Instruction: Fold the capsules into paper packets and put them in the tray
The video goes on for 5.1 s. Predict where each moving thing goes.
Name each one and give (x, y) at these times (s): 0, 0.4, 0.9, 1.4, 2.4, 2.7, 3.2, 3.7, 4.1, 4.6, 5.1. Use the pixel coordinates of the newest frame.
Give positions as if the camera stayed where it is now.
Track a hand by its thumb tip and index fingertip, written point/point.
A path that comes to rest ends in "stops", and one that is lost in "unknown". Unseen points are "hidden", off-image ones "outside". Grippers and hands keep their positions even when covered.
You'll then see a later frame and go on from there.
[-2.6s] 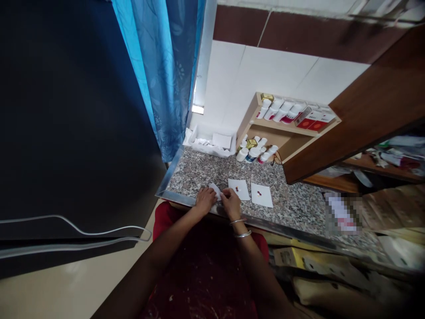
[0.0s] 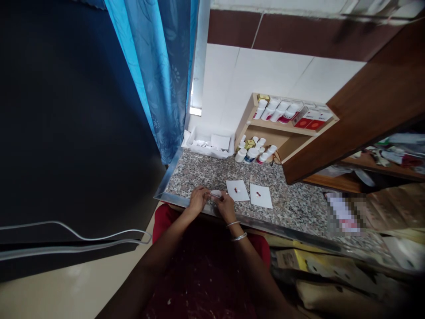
white paper packet with capsules: (215, 193) (219, 193) (220, 195) (217, 197) (215, 198) (216, 198) (215, 195) (215, 199) (216, 198) (219, 201) (220, 200)
left hand: (209, 194)/(211, 195) (214, 195)/(214, 197) (217, 193)/(217, 193) (217, 192)/(218, 191) (217, 192)/(214, 188) (218, 193)/(215, 186) (214, 189)/(211, 182) (219, 197)/(217, 185) (218, 194)/(216, 184) (220, 196)/(221, 192) (221, 198)/(219, 197)
right hand: (213, 197)/(213, 194) (217, 194)/(217, 196) (218, 193)/(217, 191) (218, 195)/(216, 191) (218, 196)/(219, 198) (219, 196)/(220, 198) (216, 202)/(215, 196) (214, 203)/(217, 205) (218, 200)/(219, 197) (222, 195)/(220, 201) (224, 199)/(220, 196)

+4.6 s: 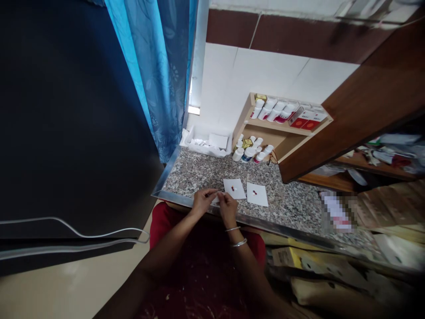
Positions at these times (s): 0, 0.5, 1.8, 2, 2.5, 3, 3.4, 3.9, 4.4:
left hand: (217, 193)/(218, 189) (218, 196)/(216, 194) (220, 196)/(219, 199) (220, 195)/(220, 198) (221, 195)/(223, 198) (219, 197)/(222, 196) (218, 199)/(222, 192) (215, 202)/(223, 194) (216, 203)/(224, 193)

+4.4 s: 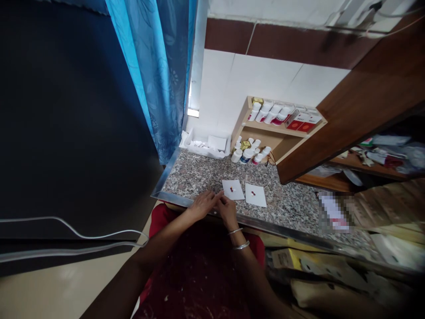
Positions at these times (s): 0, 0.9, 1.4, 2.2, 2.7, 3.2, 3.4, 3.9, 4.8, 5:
white paper packet with capsules: hidden (215, 200) (206, 165) (201, 152) hidden hidden hidden hidden hidden hidden
white paper packet with capsules: (233, 190) (233, 190) (233, 190) (233, 190) (234, 189) (223, 192) (219, 191) (214, 194) stops
left hand: (214, 204)/(223, 194) (215, 197)/(215, 199) (204, 168)/(205, 171) (202, 154)/(201, 152) (226, 191)/(235, 188) (217, 194)/(223, 187) (211, 196)/(218, 188) (205, 198)/(212, 187) (204, 201)/(212, 190) (207, 204)/(211, 191)
right hand: (216, 198)/(213, 199) (218, 197)/(218, 197) (222, 201)/(223, 198) (234, 202)/(231, 200) (239, 198)/(235, 195) (229, 200)/(224, 198) (225, 200)/(220, 199) (220, 196)/(217, 194) (218, 205)/(215, 204) (219, 205)/(216, 204)

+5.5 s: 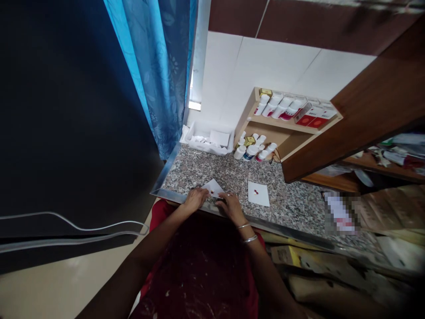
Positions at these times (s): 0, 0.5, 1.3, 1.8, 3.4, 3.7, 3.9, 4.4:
left hand: (209, 195)/(208, 195) (208, 191)/(210, 182) (204, 191)/(205, 186) (206, 190)/(208, 191) (217, 193)/(217, 195) (214, 194)/(218, 186) (214, 196)/(218, 182) (213, 192)/(211, 189)
right hand: (218, 200)/(218, 196) (219, 190)/(219, 185) (212, 190)/(211, 188) (210, 191)/(211, 187) (221, 190)/(222, 193) (215, 186)/(218, 189) (214, 186)/(216, 189) (216, 189)/(217, 189)

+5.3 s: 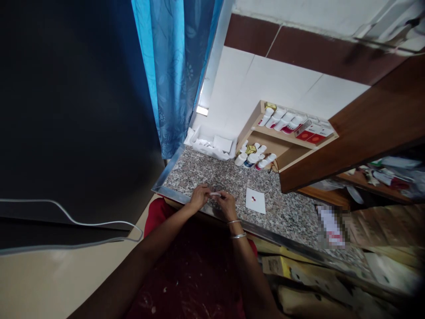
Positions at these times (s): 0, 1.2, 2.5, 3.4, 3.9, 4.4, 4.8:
white paper packet with capsules: (215, 194) (213, 198) stops
left hand: (211, 194)/(212, 197) (214, 191)/(216, 195) (214, 198)/(215, 185) (212, 194)/(211, 194) stops
right hand: (214, 195)/(214, 195) (217, 192)/(215, 196) (210, 203)/(214, 202) (215, 195)/(213, 189) (214, 193)/(212, 195) (217, 193)/(213, 195) (214, 197)/(212, 197)

